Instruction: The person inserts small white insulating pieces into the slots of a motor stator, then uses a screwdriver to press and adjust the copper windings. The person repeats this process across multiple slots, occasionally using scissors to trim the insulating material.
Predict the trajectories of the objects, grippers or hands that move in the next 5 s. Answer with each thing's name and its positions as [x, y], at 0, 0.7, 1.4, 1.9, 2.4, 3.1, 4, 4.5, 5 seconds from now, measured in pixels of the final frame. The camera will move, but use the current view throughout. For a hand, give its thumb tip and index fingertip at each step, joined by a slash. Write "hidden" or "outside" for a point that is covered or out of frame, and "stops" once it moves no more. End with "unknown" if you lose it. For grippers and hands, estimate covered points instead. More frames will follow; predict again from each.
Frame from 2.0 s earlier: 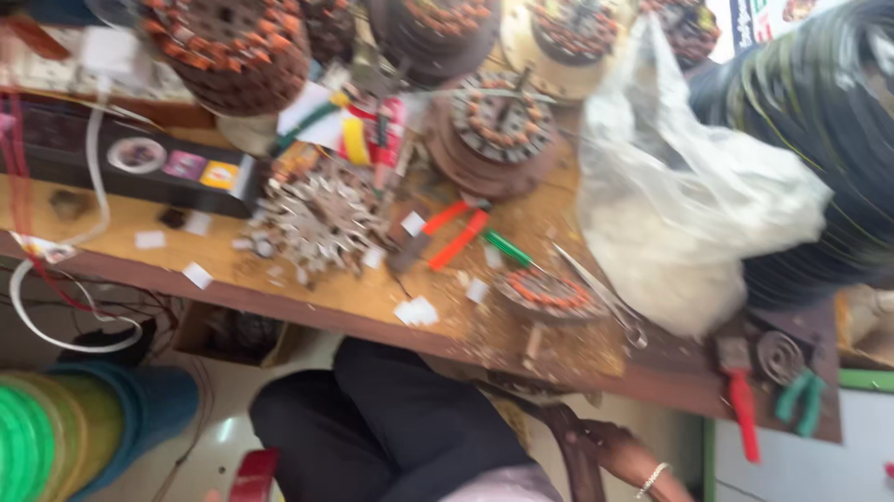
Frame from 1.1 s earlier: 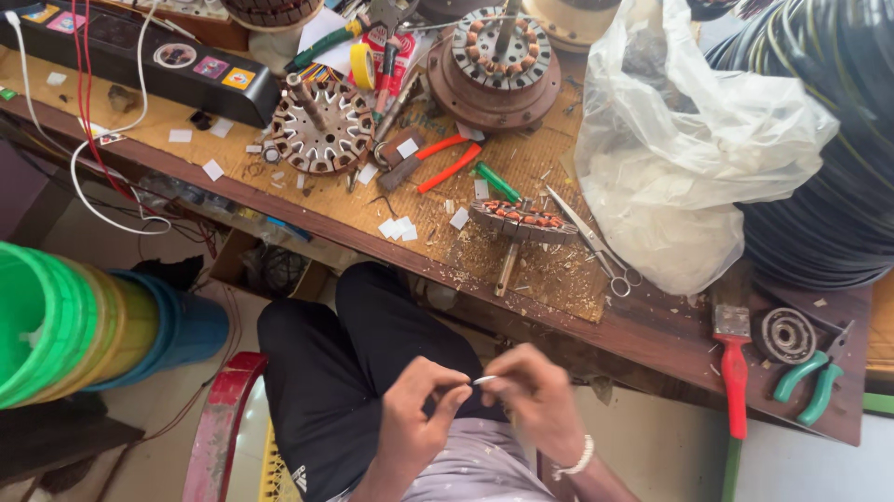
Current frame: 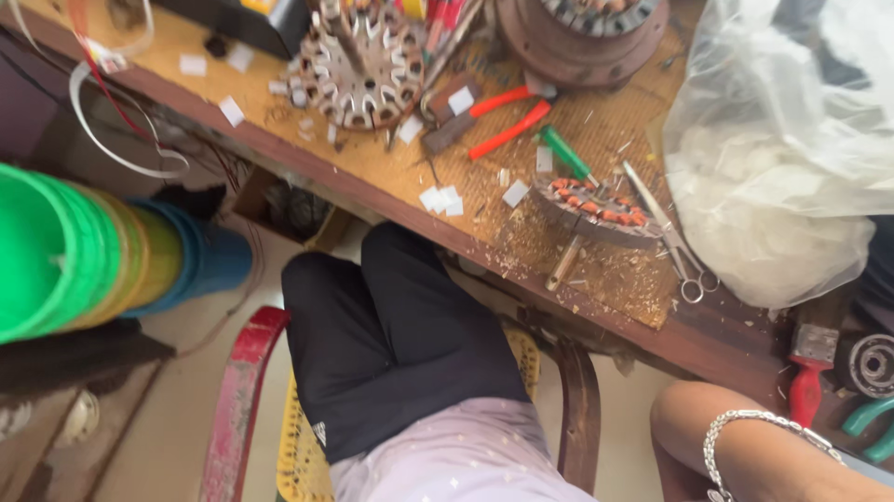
small copper-wound stator with shaft: [595, 213] [595, 213] [595, 213] [595, 213] [595, 213] [624, 180] [617, 203] [628, 205] [631, 203]
small white insulating piece: hidden hidden [505, 352] [504, 340] [655, 305] [643, 194] [627, 212] stops
left hand: [182, 286]/[154, 272] [248, 301]/[214, 279] [503, 370]/[508, 328] [497, 344]/[498, 334] [589, 269]/[627, 229] [621, 208]/[657, 109] [605, 214]/[609, 186] [611, 215]/[606, 187] [599, 216]/[589, 193]
right hand: outside [729, 437]/[728, 394] [515, 343]/[511, 336] [512, 338]/[510, 333] [656, 303]/[670, 297] [650, 204]/[666, 196] [636, 215]/[650, 212] [641, 225]/[640, 208] [640, 225]/[634, 209]

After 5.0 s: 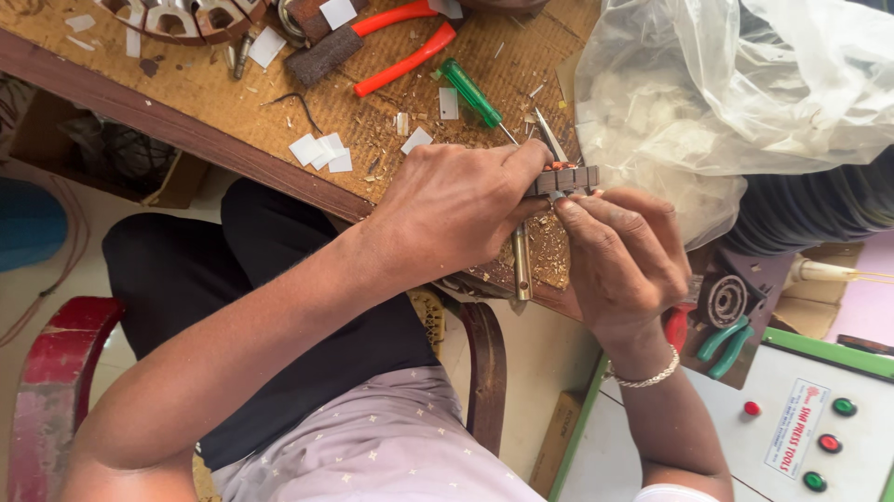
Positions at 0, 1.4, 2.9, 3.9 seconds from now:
small copper-wound stator with shaft: [559, 181] [559, 242] [496, 205] [502, 182]
left hand: [525, 202]/[514, 176] [514, 244]/[534, 212] [532, 208]/[526, 175] [517, 211]/[534, 173]
right hand: [570, 215]/[565, 201] [520, 255]/[568, 220] [534, 202]/[561, 181] [495, 109]/[505, 63]

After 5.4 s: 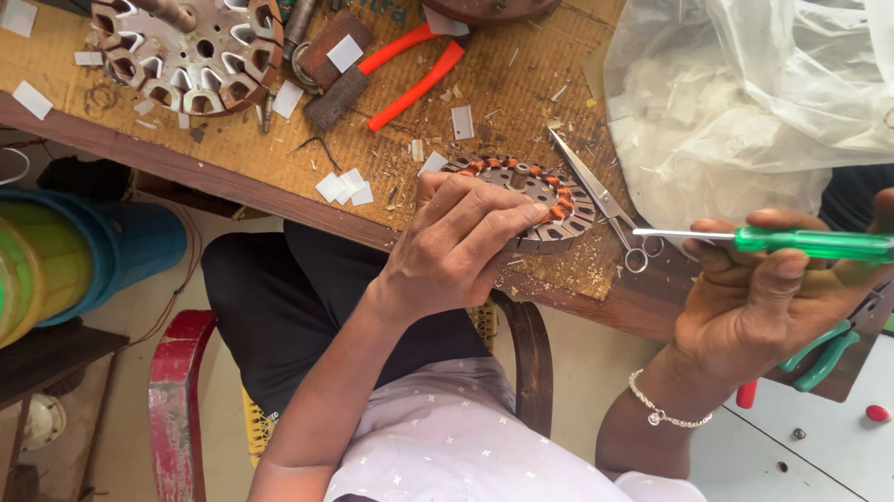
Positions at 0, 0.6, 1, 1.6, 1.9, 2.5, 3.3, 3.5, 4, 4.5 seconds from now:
small copper-wound stator with shaft: [525, 199] [528, 202] [531, 203] [528, 199] [527, 210] [524, 220] [527, 206] [526, 215] [528, 214] [538, 232]
green-handled screwdriver: [782, 241] [700, 262] [665, 248] [668, 272] [661, 246] [665, 237] [664, 238] [667, 225] [669, 228] [732, 303]
left hand: [517, 237]/[539, 211] [518, 240]/[525, 206] [528, 245]/[532, 209] [504, 237]/[525, 212] [496, 245]/[526, 215] [512, 252]/[530, 221] [497, 242]/[525, 215] [494, 241]/[521, 213] [503, 232]/[517, 215] [521, 244]/[539, 220]
right hand: [786, 260]/[866, 230] [688, 268]/[765, 241] [664, 252]/[719, 241] [649, 264]/[707, 247] [654, 251]/[708, 235] [663, 239]/[721, 218] [654, 238]/[704, 223] [673, 222]/[710, 201] [655, 219]/[719, 199] [740, 317]/[755, 269]

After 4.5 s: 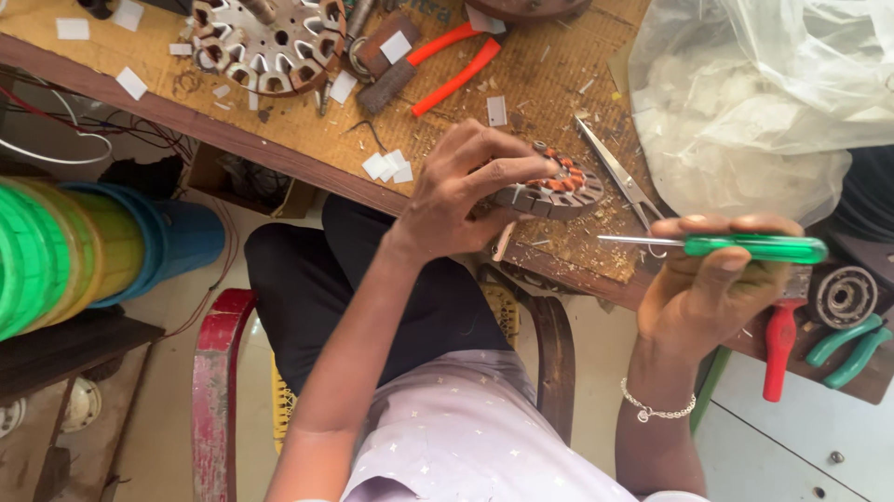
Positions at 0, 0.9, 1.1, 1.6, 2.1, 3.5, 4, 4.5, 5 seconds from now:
small copper-wound stator with shaft: [545, 184] [550, 114] [545, 109] [541, 111] [548, 117] [599, 128] [568, 110] [507, 139] [507, 139]
green-handled screwdriver: [726, 247] [677, 263] [619, 229] [589, 126] [580, 134] [525, 73] stops
left hand: [530, 201]/[545, 167] [546, 129]/[541, 76] [539, 126]/[533, 71] [543, 127]/[534, 71] [548, 135]/[540, 80] [594, 149]/[617, 97] unknown
right hand: [731, 250]/[746, 215] [715, 325]/[704, 221] [624, 242]/[640, 174] [595, 156]/[589, 130] [589, 148]/[589, 123] [616, 162]/[630, 116] [627, 123]/[625, 113] [599, 162]/[600, 153] [464, 257]/[455, 248]

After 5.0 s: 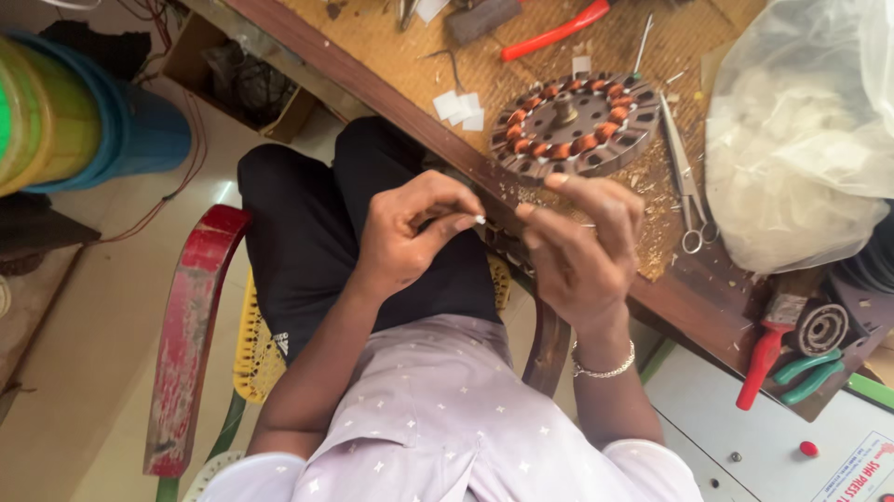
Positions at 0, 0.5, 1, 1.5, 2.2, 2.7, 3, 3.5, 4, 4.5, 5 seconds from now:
small copper-wound stator with shaft: [574, 125] [574, 125] [574, 125] [574, 125] [574, 125] [574, 125] [574, 125] [574, 125] [645, 85] [664, 55] [671, 55]
small white insulating piece: [479, 219] [559, 220] [597, 217] [606, 213] [588, 230] [595, 261] [573, 258] [652, 250] [694, 137] [688, 67] hidden
left hand: [471, 220]/[472, 206] [551, 211]/[542, 192] [587, 221]/[596, 200] [601, 217]/[607, 200] [576, 237]/[579, 230] [600, 277]/[612, 252] [585, 269]/[585, 252] [576, 191]/[599, 148] [633, 105]/[650, 61] [650, 82]/[693, 31] [646, 83]/[685, 27]
right hand: [527, 222]/[530, 209] [554, 213]/[572, 210] [604, 222]/[613, 216] [598, 219]/[616, 218] [590, 240]/[599, 233] [597, 260]/[601, 255] [576, 255]/[575, 249] [659, 260]/[665, 260] [701, 152]/[717, 153] [692, 72]/[704, 72] [690, 84]/[695, 66]

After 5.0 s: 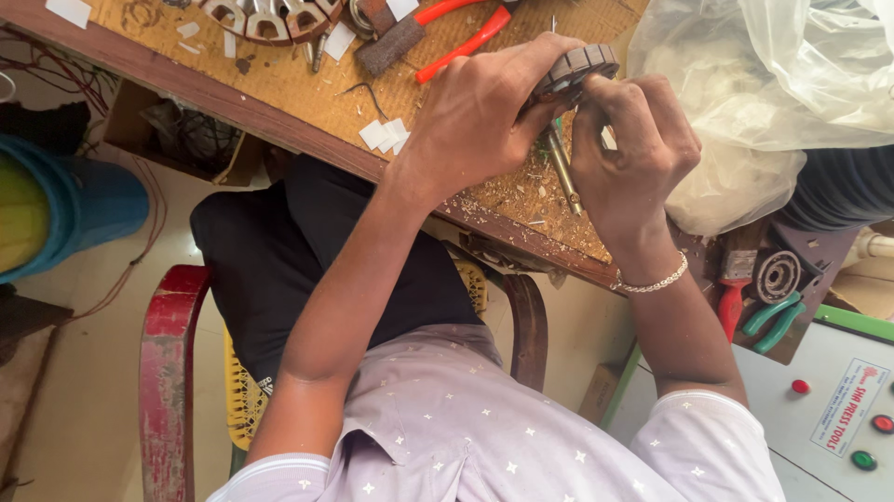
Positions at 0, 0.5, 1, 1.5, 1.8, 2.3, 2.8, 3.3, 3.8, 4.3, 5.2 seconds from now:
small copper-wound stator with shaft: [574, 72] [563, 70] [569, 75] [570, 113] [580, 113] [571, 102] [567, 107] [578, 103] [580, 105] [584, 108] [565, 119]
green-handled screwdriver: [557, 123] [557, 123] [557, 123] [557, 123] [557, 123] [557, 123] [557, 123] [557, 123] [557, 123] [562, 125] [648, 135]
left hand: [555, 104]/[576, 51] [552, 92]/[560, 44] [560, 101]/[570, 60] [540, 135]/[579, 103] [565, 162]/[570, 116] [564, 139]/[564, 110] [545, 151]/[556, 71] [509, 121]/[537, 77] [522, 122]/[548, 90] [538, 124]/[569, 74] [532, 132]/[568, 92]
right hand: [597, 97]/[595, 84] [592, 93]/[590, 91] [594, 101]/[601, 96] [622, 126]/[635, 130] [624, 133]/[639, 144] [651, 135]/[644, 151] [663, 130]/[652, 144] [667, 125]/[655, 137] [658, 130]/[646, 141] [598, 164]/[567, 134] [650, 144]/[665, 125]

